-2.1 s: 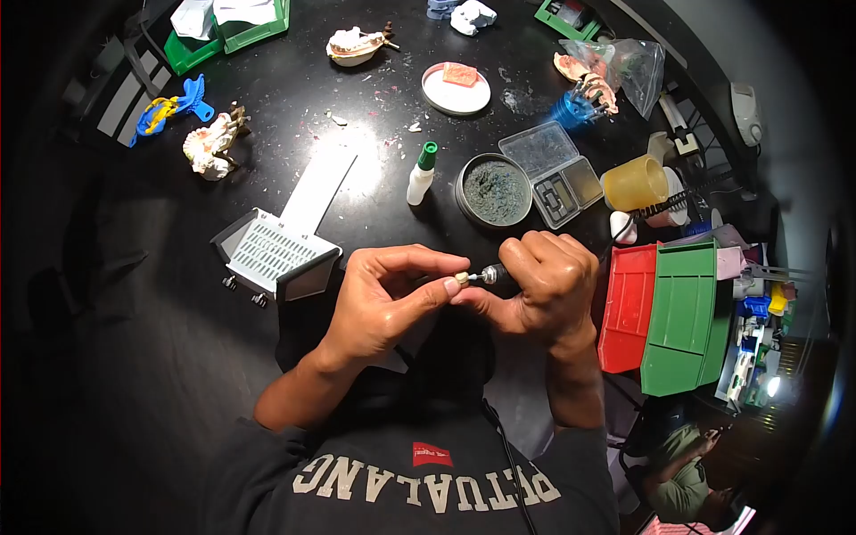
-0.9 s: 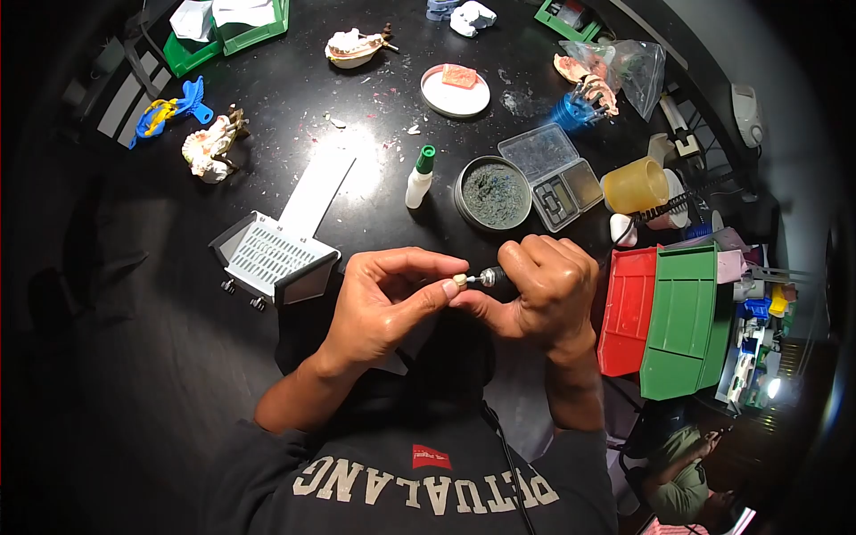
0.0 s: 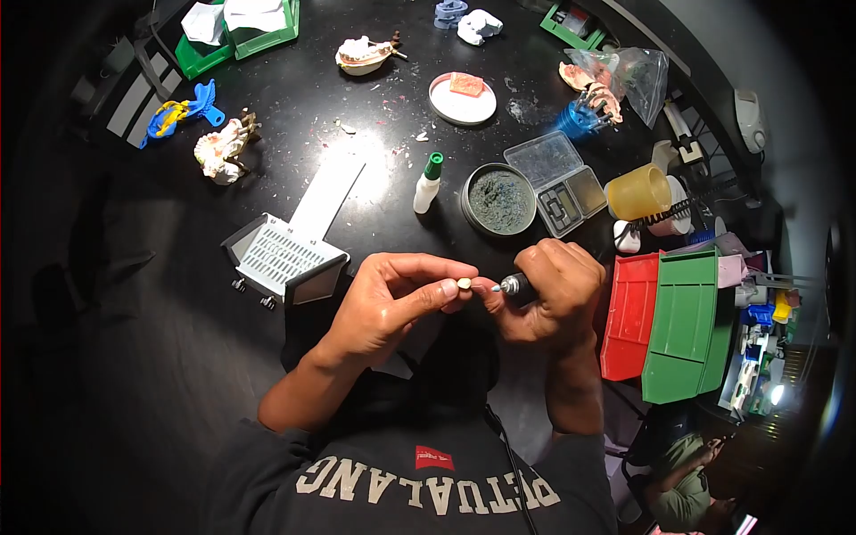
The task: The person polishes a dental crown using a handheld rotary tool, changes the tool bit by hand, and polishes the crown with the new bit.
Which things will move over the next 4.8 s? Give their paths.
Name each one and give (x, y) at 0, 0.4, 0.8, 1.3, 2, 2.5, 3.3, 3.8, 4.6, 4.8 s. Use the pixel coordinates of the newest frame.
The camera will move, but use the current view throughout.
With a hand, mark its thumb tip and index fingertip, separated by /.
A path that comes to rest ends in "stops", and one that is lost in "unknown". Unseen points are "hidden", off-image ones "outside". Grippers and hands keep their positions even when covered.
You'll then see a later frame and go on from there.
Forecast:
black handheld rotary tool: (516, 285) (517, 283) (517, 281) (500, 283) stops
right hand: (473, 282)/(528, 277) (472, 281)/(529, 280) (472, 278)/(530, 280) (445, 314)/(525, 287) (444, 315)/(520, 284) (445, 311)/(527, 286) stops

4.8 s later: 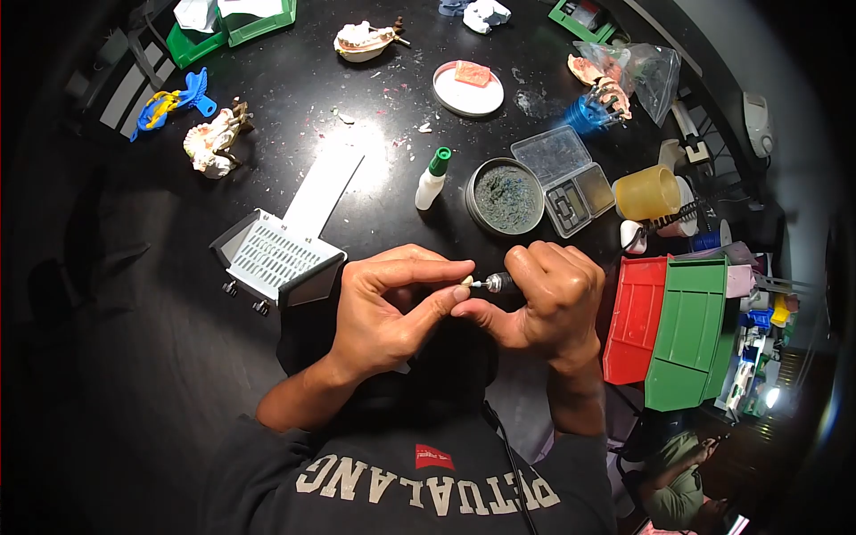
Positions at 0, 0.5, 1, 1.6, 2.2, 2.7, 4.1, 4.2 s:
black handheld rotary tool: (502, 282) (510, 288) (518, 284) (521, 286) (506, 287) (503, 283) (524, 285) (525, 286)
left hand: (456, 296)/(464, 269) (461, 291)/(470, 269) (459, 293)/(473, 272) (463, 302)/(478, 279) (458, 298)/(465, 272) (456, 296)/(464, 271) (465, 295)/(478, 278) (465, 296)/(479, 279)
right hand: (445, 313)/(528, 287) (449, 313)/(534, 292) (464, 291)/(533, 282) (471, 287)/(534, 280) (448, 318)/(530, 290) (446, 312)/(531, 289) unknown

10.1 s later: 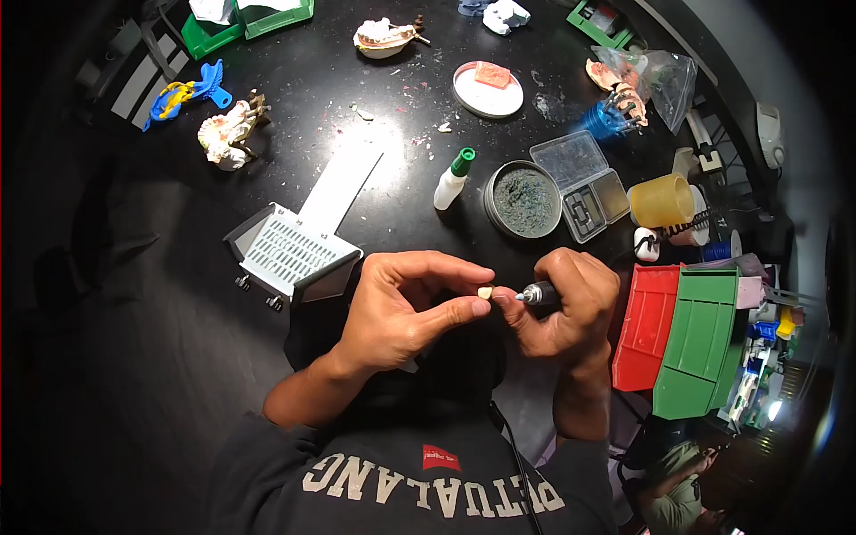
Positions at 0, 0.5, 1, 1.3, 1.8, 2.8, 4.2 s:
black handheld rotary tool: (539, 293) (541, 296) (543, 293) (543, 294) (534, 293) (518, 285) (517, 289)
right hand: (485, 292)/(545, 284) (486, 296)/(546, 289) (488, 292)/(548, 289) (485, 293)/(548, 288) (476, 314)/(546, 290) (460, 315)/(543, 291) (457, 317)/(542, 293)

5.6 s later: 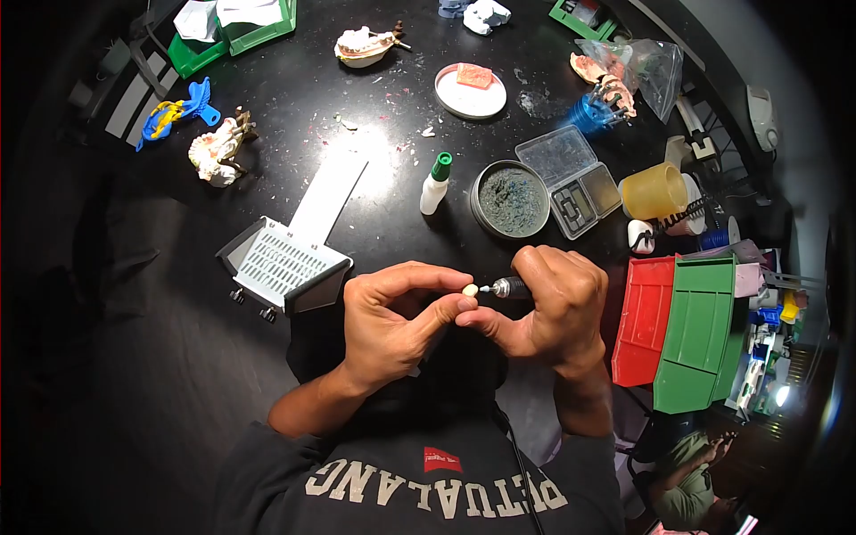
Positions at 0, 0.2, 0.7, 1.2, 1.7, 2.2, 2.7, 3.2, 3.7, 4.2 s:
black handheld rotary tool: (508, 288) (509, 288) (511, 289) (508, 289) (532, 286) stops
left hand: (465, 299)/(465, 280) (466, 301)/(466, 282) (467, 300)/(470, 278) (467, 299)/(470, 277) (467, 303)/(470, 277) (471, 308)/(466, 278) (471, 308)/(472, 283) (471, 306)/(471, 278) (467, 303)/(463, 259) (470, 306)/(465, 261)

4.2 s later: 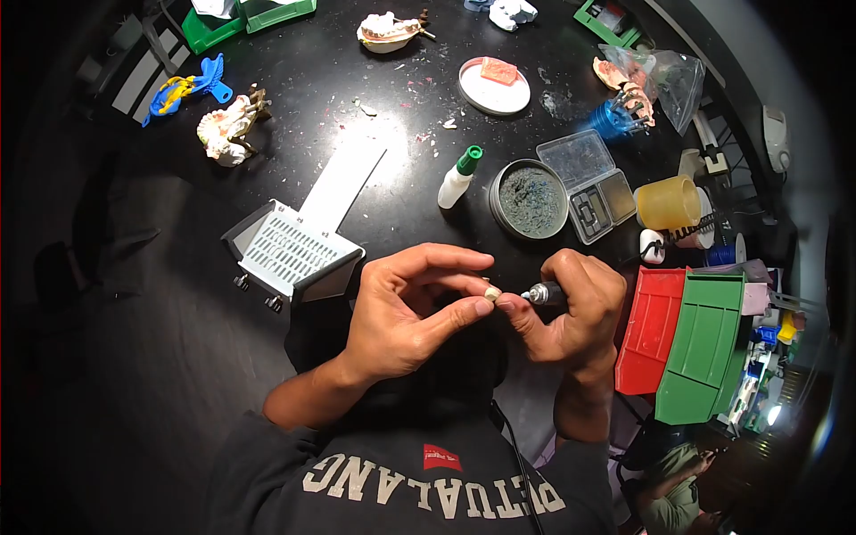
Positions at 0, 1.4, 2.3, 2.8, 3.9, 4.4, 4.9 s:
black handheld rotary tool: (547, 293) (524, 288) (522, 287) (534, 290) (555, 298) (557, 296) (529, 294)
left hand: (486, 306)/(484, 260) (484, 302)/(451, 255) (481, 301)/(456, 266) (469, 295)/(473, 273) (486, 302)/(475, 258) (487, 305)/(475, 257) (483, 298)/(449, 259)
right hand: (486, 297)/(552, 290) (463, 324)/(546, 293) (463, 326)/(544, 292) (479, 301)/(552, 290) (492, 297)/(556, 292) (491, 296)/(554, 288) (469, 322)/(549, 296)

